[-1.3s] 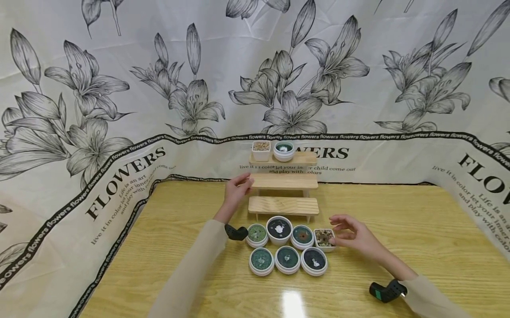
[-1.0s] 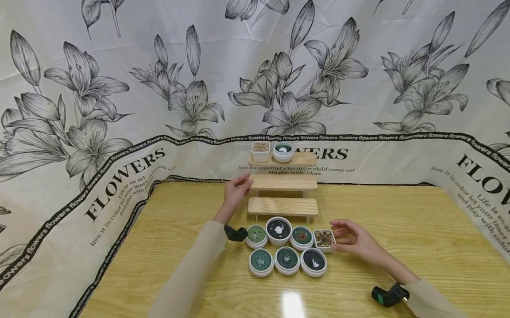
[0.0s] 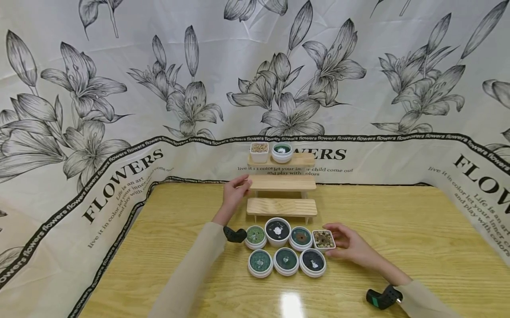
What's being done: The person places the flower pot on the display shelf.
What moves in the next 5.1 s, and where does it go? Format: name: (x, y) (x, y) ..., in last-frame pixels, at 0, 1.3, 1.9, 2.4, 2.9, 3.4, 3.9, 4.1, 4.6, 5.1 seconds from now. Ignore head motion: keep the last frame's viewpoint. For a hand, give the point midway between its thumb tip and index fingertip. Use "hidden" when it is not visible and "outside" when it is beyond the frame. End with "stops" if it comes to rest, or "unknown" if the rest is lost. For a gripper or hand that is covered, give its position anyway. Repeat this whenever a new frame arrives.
white square pot with dark mixed pebbles: (324, 240) (330, 237) (333, 227) (332, 215) (326, 205) (321, 192) (321, 180) (322, 174) (320, 162) (312, 155)
right hand: (332, 239) (337, 237) (340, 227) (340, 215) (334, 204) (329, 191) (330, 179) (330, 173) (327, 159) (320, 153)

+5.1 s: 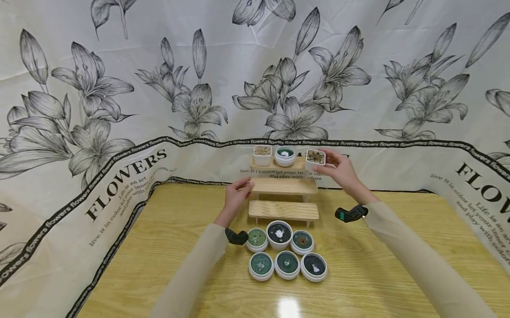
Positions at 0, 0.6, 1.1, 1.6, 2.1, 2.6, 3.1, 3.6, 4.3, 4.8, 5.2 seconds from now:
right hand: (323, 157) (317, 155) (317, 153) (317, 152) (324, 153) (329, 167) (331, 183) (329, 198) (331, 227) (332, 244) (325, 253)

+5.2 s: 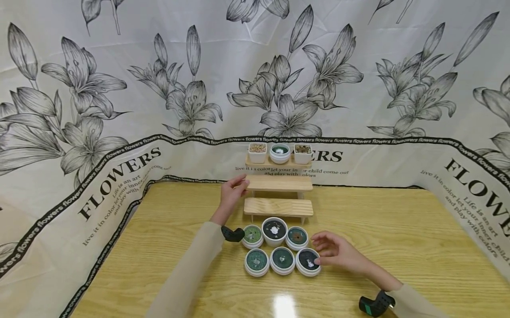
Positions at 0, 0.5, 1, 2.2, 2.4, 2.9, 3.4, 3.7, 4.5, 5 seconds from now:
small white round pot with navy filling: (308, 261) (308, 261) (309, 261) (308, 263) (309, 263) (310, 263) (311, 262) (312, 260) (302, 240) (291, 225)
right hand: (320, 248) (318, 253) (317, 256) (315, 260) (316, 260) (316, 262) (318, 261) (319, 257) (310, 239) (298, 225)

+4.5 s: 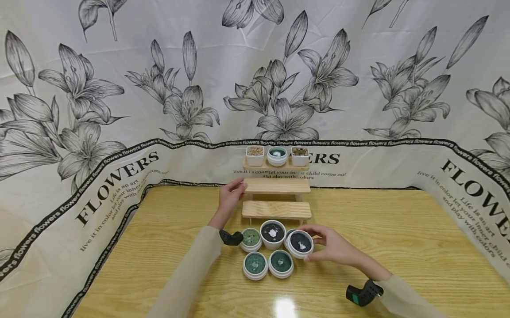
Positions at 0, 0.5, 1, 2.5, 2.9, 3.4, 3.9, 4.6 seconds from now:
small white round pot with navy filling: (300, 243) (289, 229) (272, 217) (260, 185) (261, 182) (260, 181) stops
right hand: (307, 242) (296, 228) (279, 216) (268, 185) (269, 182) stops

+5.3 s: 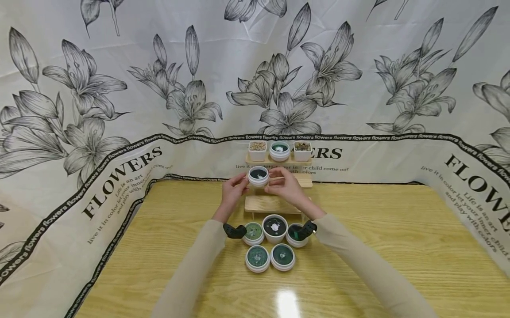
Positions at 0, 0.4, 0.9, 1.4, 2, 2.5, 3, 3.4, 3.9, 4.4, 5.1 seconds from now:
right hand: (275, 179) (272, 176) (272, 174) (277, 181) (288, 194) (298, 204) (307, 217) (310, 225) (309, 232) (305, 233) (305, 235)

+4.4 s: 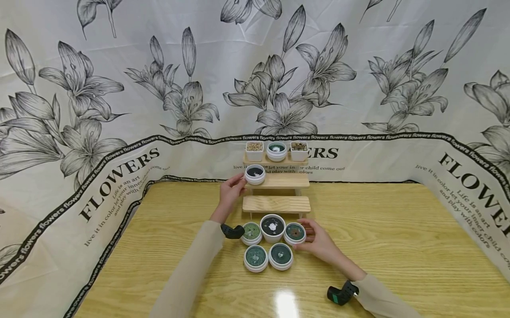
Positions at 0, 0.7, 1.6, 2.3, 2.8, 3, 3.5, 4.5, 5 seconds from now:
white round pot with teal filling and red spot: (295, 233) (295, 235) (301, 236) (302, 226) (299, 213) (297, 207) (290, 196) (282, 181) (279, 180)
right hand: (302, 232) (303, 234) (307, 236) (309, 226) (306, 213) (304, 207) (299, 197) (289, 181) (286, 180)

